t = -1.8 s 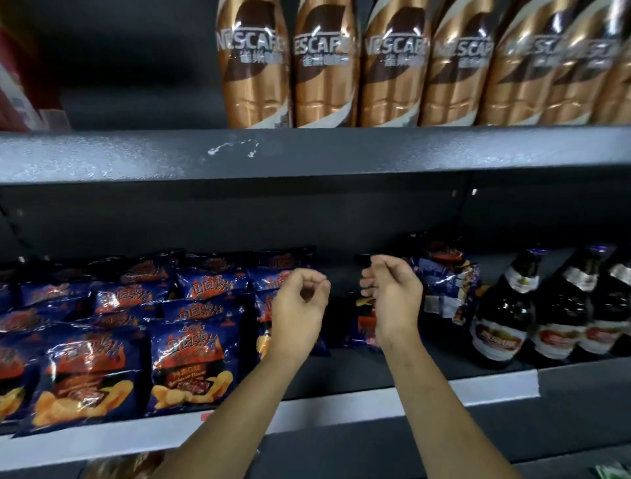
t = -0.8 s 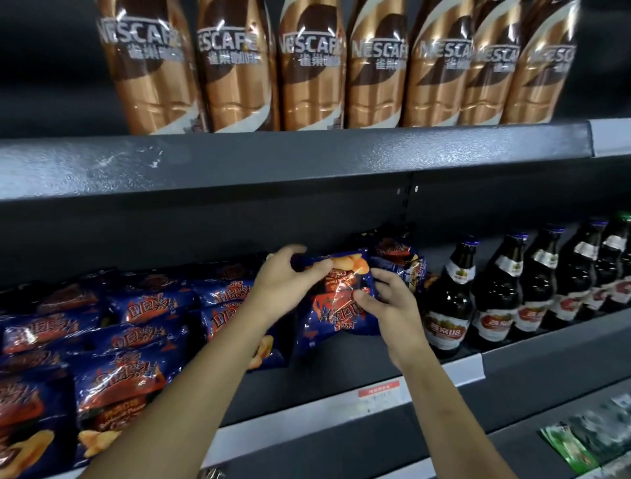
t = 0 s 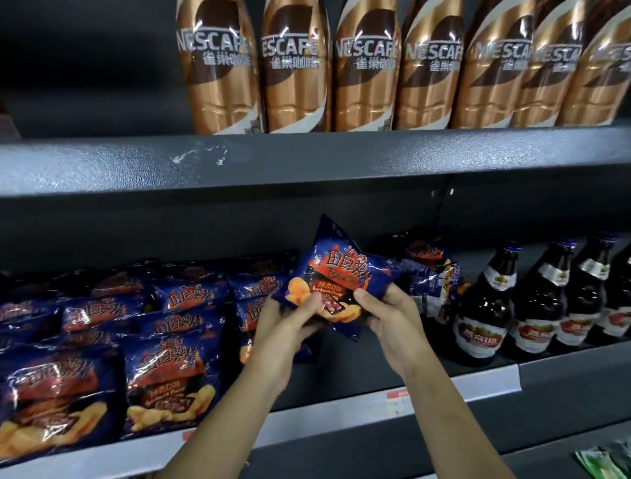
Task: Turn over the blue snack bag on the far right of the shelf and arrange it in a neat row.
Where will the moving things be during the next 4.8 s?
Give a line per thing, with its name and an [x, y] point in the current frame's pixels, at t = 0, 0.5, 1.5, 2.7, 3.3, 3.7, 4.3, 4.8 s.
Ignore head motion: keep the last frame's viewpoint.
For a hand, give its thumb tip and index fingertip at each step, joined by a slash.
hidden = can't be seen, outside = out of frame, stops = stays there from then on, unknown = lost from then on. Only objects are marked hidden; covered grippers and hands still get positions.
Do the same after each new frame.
blue snack bag: [337, 278] [287, 336] [278, 357] stops
blue snack bag: [372, 281] [372, 281] [372, 281] [358, 250] [354, 265] [360, 260] [343, 275] [343, 271]
left hand: [317, 297]/[308, 285] [267, 356]/[248, 318] [349, 290]/[353, 292] [337, 259]/[328, 248] [339, 253]/[336, 252] [338, 271]/[323, 255] [336, 303]/[320, 289] [350, 298]/[331, 280]
right hand: [355, 295]/[352, 276] [308, 336]/[305, 315] [400, 279]/[399, 278] [384, 292]/[384, 287] [367, 261]/[364, 257] [361, 259]/[363, 259] [346, 280]/[347, 272] [355, 263]/[366, 253]

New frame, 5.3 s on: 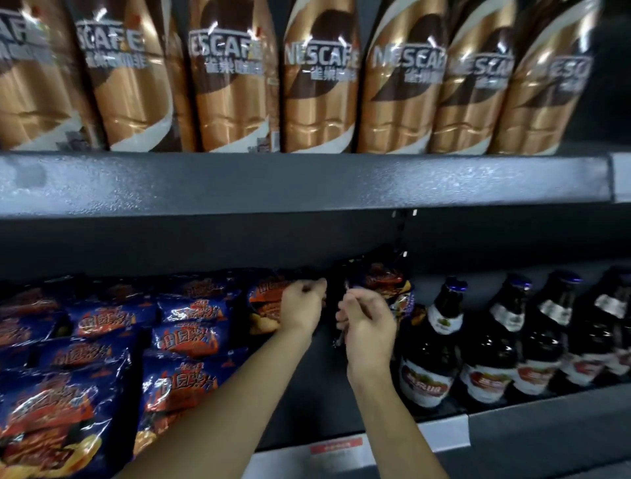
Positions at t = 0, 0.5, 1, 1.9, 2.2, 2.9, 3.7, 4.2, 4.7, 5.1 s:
blue snack bag: [396, 304] [385, 307] [323, 288] [229, 296] [284, 323] [271, 335] [267, 316] [275, 327] stops
left hand: [323, 278]/[324, 287] [385, 297]/[356, 312] [323, 293]/[320, 284] [263, 287]/[237, 284] [263, 288]/[280, 286] [271, 321]/[270, 296] [251, 288]/[237, 284] [252, 274]/[242, 268] [341, 273]/[331, 266] [360, 273]/[352, 266]
right hand: [349, 298]/[345, 296] [367, 339]/[363, 334] [364, 317]/[368, 311] [303, 300]/[309, 283] [293, 311]/[306, 291] [315, 332]/[314, 310] [290, 323]/[302, 315] [309, 307]/[319, 298] [346, 301]/[343, 297] [354, 325]/[348, 323]

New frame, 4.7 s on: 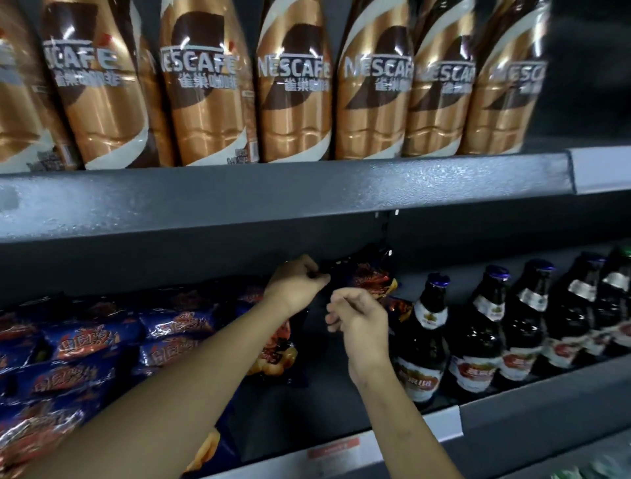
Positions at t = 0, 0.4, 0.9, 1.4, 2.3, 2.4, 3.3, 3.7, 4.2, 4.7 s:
blue snack bag: [368, 278] [368, 278] [317, 263] [267, 328] [271, 365] [270, 365] [280, 396] stops
blue snack bag: [396, 309] [396, 309] [396, 309] [396, 309] [396, 309] [396, 309] [396, 309] [396, 309] [393, 310] [380, 278]
left hand: [328, 275]/[319, 270] [348, 274]/[339, 268] [289, 239]/[286, 237] [227, 297]/[230, 298] [237, 330]/[233, 321] [235, 330]/[232, 320] [254, 298]/[255, 301] [299, 290]/[299, 291] [395, 328]/[388, 302] [361, 277]/[359, 262]
right hand: [335, 303]/[331, 299] [344, 326]/[338, 325] [344, 289]/[349, 286] [293, 310]/[291, 299] [281, 358]/[287, 347] [279, 357]/[286, 345] [303, 319]/[304, 310] [345, 303]/[346, 297] [359, 346]/[354, 348] [345, 343]/[339, 342]

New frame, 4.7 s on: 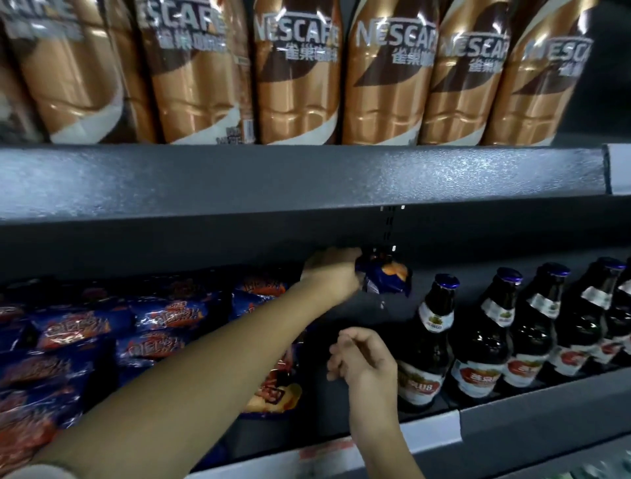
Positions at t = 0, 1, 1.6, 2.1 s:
blue snack bag: [383, 275] [228, 306] [250, 368] [261, 401]
left hand: [363, 272]/[361, 257] [212, 311]/[218, 295] [236, 357]/[235, 344] [237, 389]/[221, 343]
right hand: [343, 342]/[336, 341] [257, 326]/[274, 300] [297, 348]/[290, 339] [294, 383]/[290, 369]

